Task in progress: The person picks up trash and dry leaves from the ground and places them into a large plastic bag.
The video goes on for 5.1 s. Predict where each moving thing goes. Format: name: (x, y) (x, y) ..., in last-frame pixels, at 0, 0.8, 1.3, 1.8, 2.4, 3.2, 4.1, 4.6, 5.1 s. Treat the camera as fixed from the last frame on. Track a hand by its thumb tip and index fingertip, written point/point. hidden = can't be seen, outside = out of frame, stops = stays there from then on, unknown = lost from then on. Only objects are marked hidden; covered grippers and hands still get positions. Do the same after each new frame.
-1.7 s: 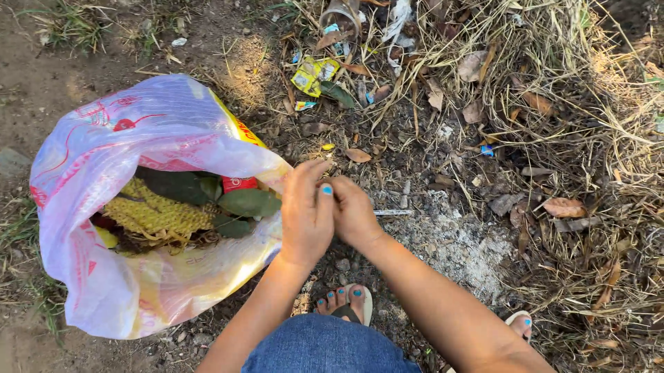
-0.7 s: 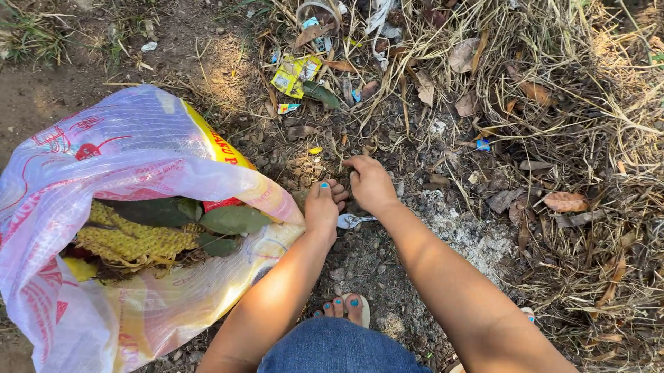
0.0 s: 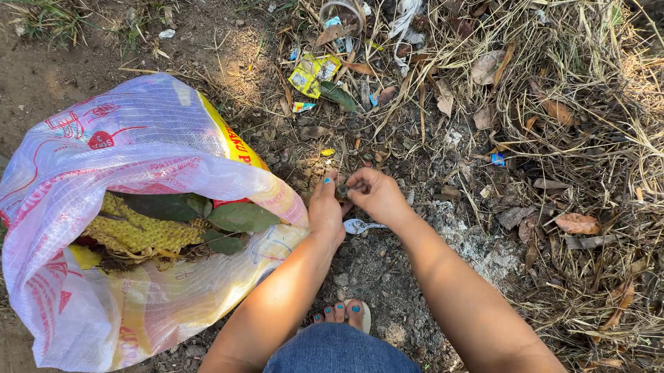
flat gray stone: hidden (306, 201) (306, 201) (306, 201) (306, 201) hidden (336, 194) (402, 215) (466, 236)
bunch of dry twigs and leaf bits: (341, 190) (342, 183) (342, 179) (332, 189) (320, 200) (300, 196) (296, 194) (310, 188) (317, 200)
left hand: (327, 183)/(335, 175) (345, 192)/(353, 194) (336, 183)/(344, 181) (334, 190)/(345, 195) (332, 202)/(342, 208) (312, 193)/(323, 199) (318, 202)/(322, 206) (331, 199)/(334, 205) (333, 209)/(335, 214)
right hand: (351, 194)/(351, 184) (353, 151)/(353, 145) (349, 180)/(355, 177) (332, 172)/(332, 170) (293, 170)/(284, 160) (322, 210)/(319, 198) (348, 201)/(338, 181) (423, 200)/(422, 192) (358, 207)/(361, 199)

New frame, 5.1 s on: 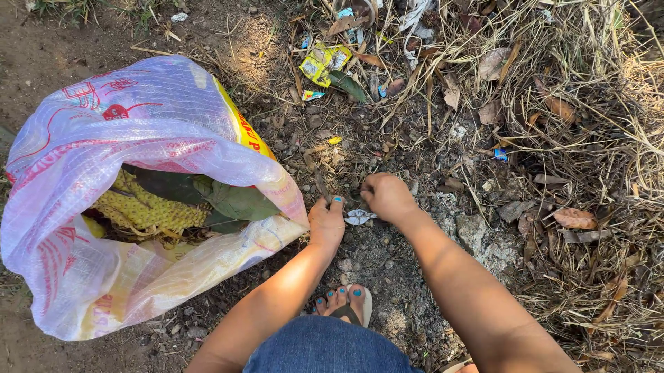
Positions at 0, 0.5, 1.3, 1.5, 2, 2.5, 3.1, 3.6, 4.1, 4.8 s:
white plastic spoon: (362, 217) (356, 200) (363, 196) (342, 179) (224, 206) (189, 185) stops
bunch of dry twigs and leaf bits: (323, 188) (331, 186) (338, 195) (311, 204) (203, 231) hidden hidden hidden hidden hidden
left hand: (339, 197)/(340, 202) (345, 200)/(344, 199) (351, 210)/(352, 212) (334, 211)/(337, 208) (237, 218)/(244, 207) (166, 201)/(146, 191) (302, 205)/(298, 194) (329, 215)/(328, 192) (335, 193)/(318, 174) (333, 178)/(335, 183)
right hand: (363, 196)/(366, 188) (376, 195)/(372, 187) (384, 198)/(384, 193) (358, 190)/(360, 188) (244, 222)/(243, 214) (215, 237)/(202, 206) (305, 203)/(305, 196) (319, 171)/(307, 156) (326, 162)/(317, 151) (338, 147)/(328, 142)

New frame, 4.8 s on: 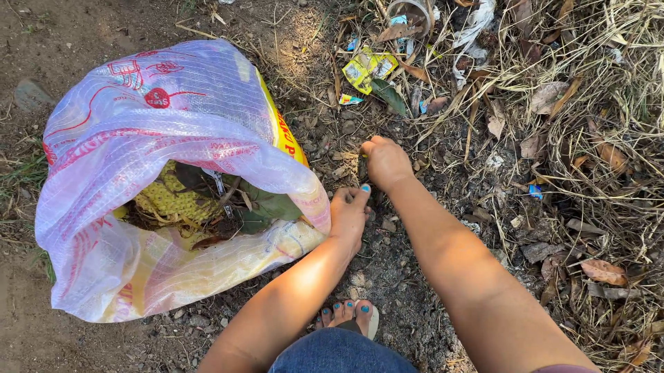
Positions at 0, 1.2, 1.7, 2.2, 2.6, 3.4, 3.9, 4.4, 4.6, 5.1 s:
handful of small dry debris: (363, 168) hidden (333, 154) (440, 175) (433, 182) (415, 180) (423, 166) (411, 172) (420, 175) (344, 212)
left hand: (362, 190)/(362, 194) (351, 193)/(350, 187) (351, 194)/(351, 188) (363, 192)/(365, 186) (370, 193)/(372, 187) (376, 197)/(378, 192) (376, 197)/(378, 192) (378, 201)/(380, 196) (383, 205)/(386, 199) (328, 222)/(343, 211)
right hand: (373, 158)/(363, 151) (342, 164)/(330, 152) (343, 165)/(334, 153) (431, 181)/(440, 174) (431, 195)/(435, 179) (410, 188)/(418, 176) (428, 183)/(433, 171) (419, 181)/(420, 173) (414, 183)/(420, 174) (343, 222)/(339, 213)

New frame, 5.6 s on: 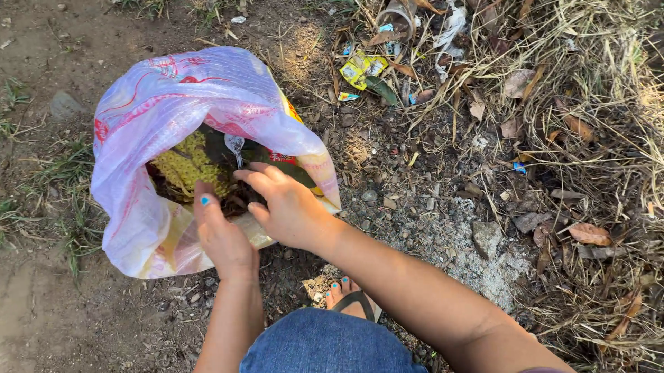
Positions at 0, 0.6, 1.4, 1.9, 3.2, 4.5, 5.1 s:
large woven plastic sack: (207, 164) (214, 164) (219, 163) (221, 167) (287, 153) stops
left hand: (204, 199)/(205, 179) (270, 187)/(258, 159) (254, 187)/(256, 149) (284, 174)/(267, 138) (451, 221)/(457, 220) (482, 162)/(491, 159) (455, 199)/(458, 192)
right hand: (254, 206)/(243, 172) (290, 229)/(283, 218) (314, 224)/(306, 211) (338, 214)/(356, 190) (469, 237)/(470, 218) (586, 216)/(566, 207) (501, 188)/(505, 185)

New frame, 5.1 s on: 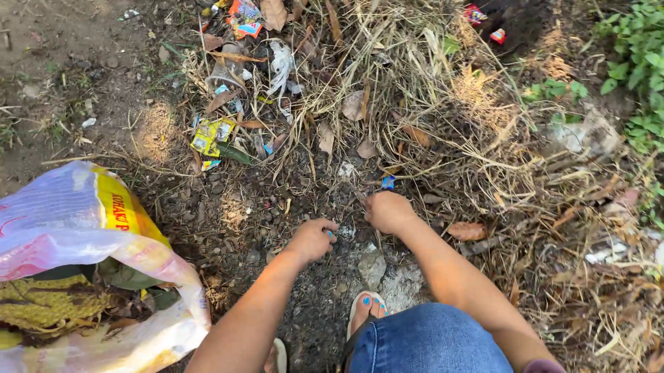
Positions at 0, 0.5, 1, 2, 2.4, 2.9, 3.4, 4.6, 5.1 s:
small blue wrapper: (388, 182) (388, 182) (388, 182) (325, 214) (315, 227) (327, 220) (310, 239) (315, 231) (306, 235)
pale dry twig pieces: hidden hidden (338, 226) (302, 201) (294, 208) (309, 197) (293, 208) (296, 206) (286, 210)
left hand: (328, 240)/(334, 230) (334, 228)/(339, 218) (329, 214)/(337, 216) (321, 208)/(326, 199) (310, 221)/(319, 213) (325, 201)/(328, 200) (307, 225)/(312, 218) (312, 211)/(316, 209) (300, 216)/(303, 215)
right hand: (365, 218)/(372, 212) (353, 208)/(360, 203) (346, 228)/(348, 221) (340, 189)/(332, 179) (346, 189)/(339, 173) (347, 211)/(347, 198) (364, 219)/(366, 210) (371, 208)/(372, 198) (344, 235)/(342, 212)

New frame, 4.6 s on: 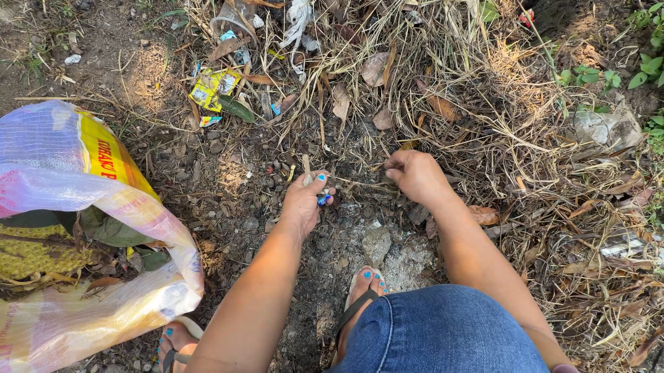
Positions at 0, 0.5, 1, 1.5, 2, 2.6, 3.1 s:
small blue wrapper: (323, 198) (314, 201) (331, 211) (310, 207) (310, 216) (272, 211) (254, 226)
pale dry twig pieces: (306, 169) (295, 172) (319, 174) (292, 177) (296, 179) (246, 182) (231, 199)
left hand: (324, 176)/(327, 174) (311, 179)/(313, 180) (325, 180)/(332, 186) (312, 183)/(317, 178) (312, 179)/(317, 186) (268, 172)/(271, 178) (249, 187)/(247, 188)
right hand: (387, 176)/(388, 166) (356, 202)/(356, 178) (330, 203)/(332, 191) (381, 200)/(387, 179) (348, 201)/(352, 196) (302, 181)/(296, 173) (301, 159)/(304, 156)

